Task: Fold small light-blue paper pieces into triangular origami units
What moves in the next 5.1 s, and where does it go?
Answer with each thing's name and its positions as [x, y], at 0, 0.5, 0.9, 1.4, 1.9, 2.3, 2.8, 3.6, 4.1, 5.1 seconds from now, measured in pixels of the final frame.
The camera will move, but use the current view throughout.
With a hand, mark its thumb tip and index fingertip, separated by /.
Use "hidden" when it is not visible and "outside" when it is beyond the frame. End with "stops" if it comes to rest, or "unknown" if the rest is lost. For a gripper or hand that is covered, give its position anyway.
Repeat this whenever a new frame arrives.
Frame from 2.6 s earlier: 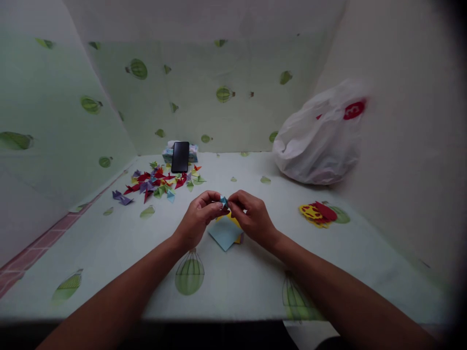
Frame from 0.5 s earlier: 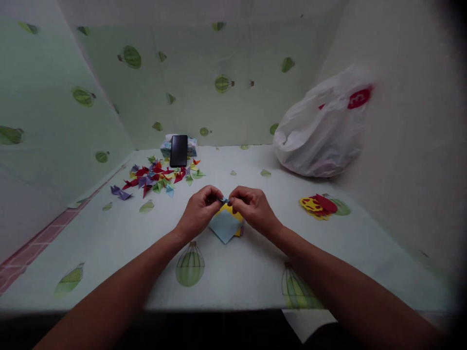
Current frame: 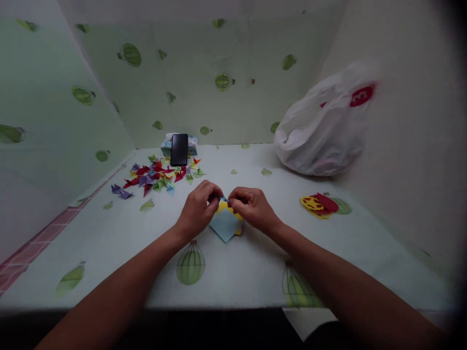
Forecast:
left hand: [215, 199]/[222, 200] [215, 198]/[222, 201] [214, 198]/[221, 200] [214, 199]/[221, 199] [213, 200]/[220, 200] [215, 200]/[221, 201] [225, 202]/[223, 200] stops
right hand: [233, 203]/[230, 208] [228, 202]/[229, 209] [227, 203]/[228, 208] [229, 204]/[228, 208] [227, 205]/[227, 210] [232, 204]/[233, 207] [233, 193]/[234, 196] [225, 201]/[226, 201] [227, 200]/[228, 202] [232, 193]/[230, 190]

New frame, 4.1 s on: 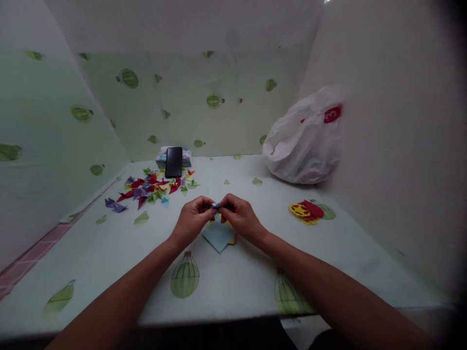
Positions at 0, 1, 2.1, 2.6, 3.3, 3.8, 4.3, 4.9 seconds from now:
small folded light-blue origami unit: [216, 206] hidden hidden [175, 200] stops
light-blue square paper sheet: [218, 235] [218, 235] [213, 235] [221, 203] [216, 205] [215, 206] [215, 207] [212, 216]
right hand: [220, 210]/[220, 212] [224, 203]/[222, 201] [220, 245]/[208, 228] [221, 200]/[226, 211] [219, 204]/[220, 204] [225, 206]/[218, 203] [229, 209]/[223, 209] [223, 213]/[218, 213]

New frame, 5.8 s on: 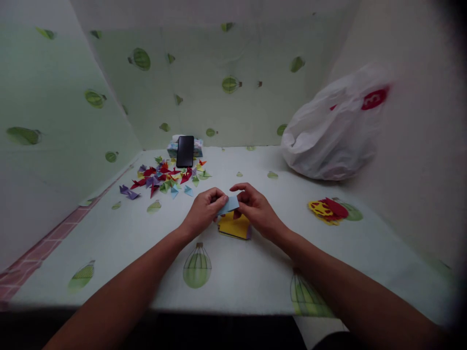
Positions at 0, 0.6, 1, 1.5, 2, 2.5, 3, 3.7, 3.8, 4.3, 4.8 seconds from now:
light-blue square paper sheet: [229, 205] [233, 200] [230, 202] [230, 200] [230, 201] [229, 204] [227, 204] [228, 211] [226, 212] [231, 195] [235, 204]
left hand: [230, 196]/[226, 203] [231, 199]/[230, 192] [227, 198]/[227, 194] [222, 196]/[224, 195] [220, 190]/[224, 195] [229, 195]/[224, 194] [228, 195]/[222, 194] [230, 202]/[229, 195] [230, 200]/[228, 192] [233, 198]/[229, 205] [236, 203]/[230, 212]
right hand: [234, 204]/[232, 196] [240, 196]/[241, 192] [238, 200]/[234, 196] [243, 201]/[236, 200] [245, 203]/[237, 205] [245, 205]/[236, 210] [245, 208]/[235, 213] [230, 205]/[235, 213] [230, 206]/[236, 214] [235, 195]/[240, 206] [235, 194]/[239, 202]

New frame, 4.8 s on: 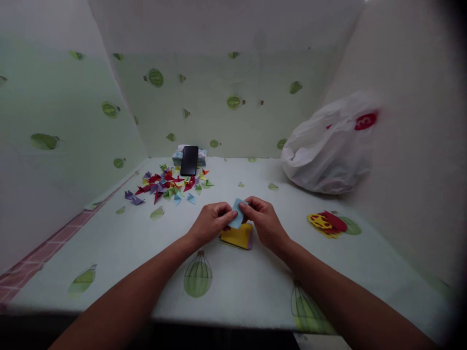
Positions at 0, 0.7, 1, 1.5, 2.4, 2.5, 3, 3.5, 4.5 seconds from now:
light-blue square paper sheet: [237, 213] [236, 202] [240, 200] [236, 201] [235, 203] stops
left hand: [238, 212]/[232, 221] [233, 206]/[228, 206] [233, 204]/[224, 201] [227, 200]/[222, 203] [225, 199]/[220, 203] [226, 199]/[220, 203] [226, 199]/[220, 202] [227, 199]/[226, 196] [226, 200]/[223, 203]
right hand: [238, 204]/[242, 212] [243, 200]/[246, 206] [247, 197]/[249, 203] [242, 201]/[245, 207] [243, 201]/[245, 203] [243, 202]/[245, 203] [244, 205]/[246, 206] [243, 205]/[247, 206] [240, 204]/[243, 207]

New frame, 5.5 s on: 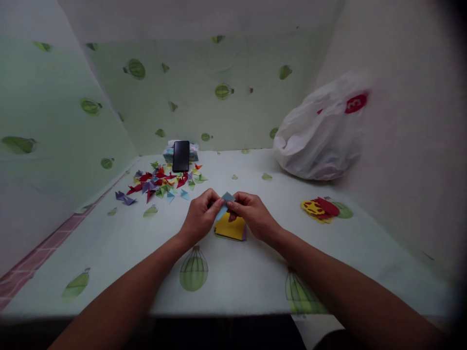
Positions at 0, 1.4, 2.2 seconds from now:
light-blue square paper sheet: [224, 203] [212, 196] [217, 201]
left hand: [224, 200]/[218, 208] [212, 194]/[206, 207] [216, 198]/[210, 210]
right hand: [226, 201]/[231, 208] [230, 203]/[234, 219] [231, 204]/[235, 218]

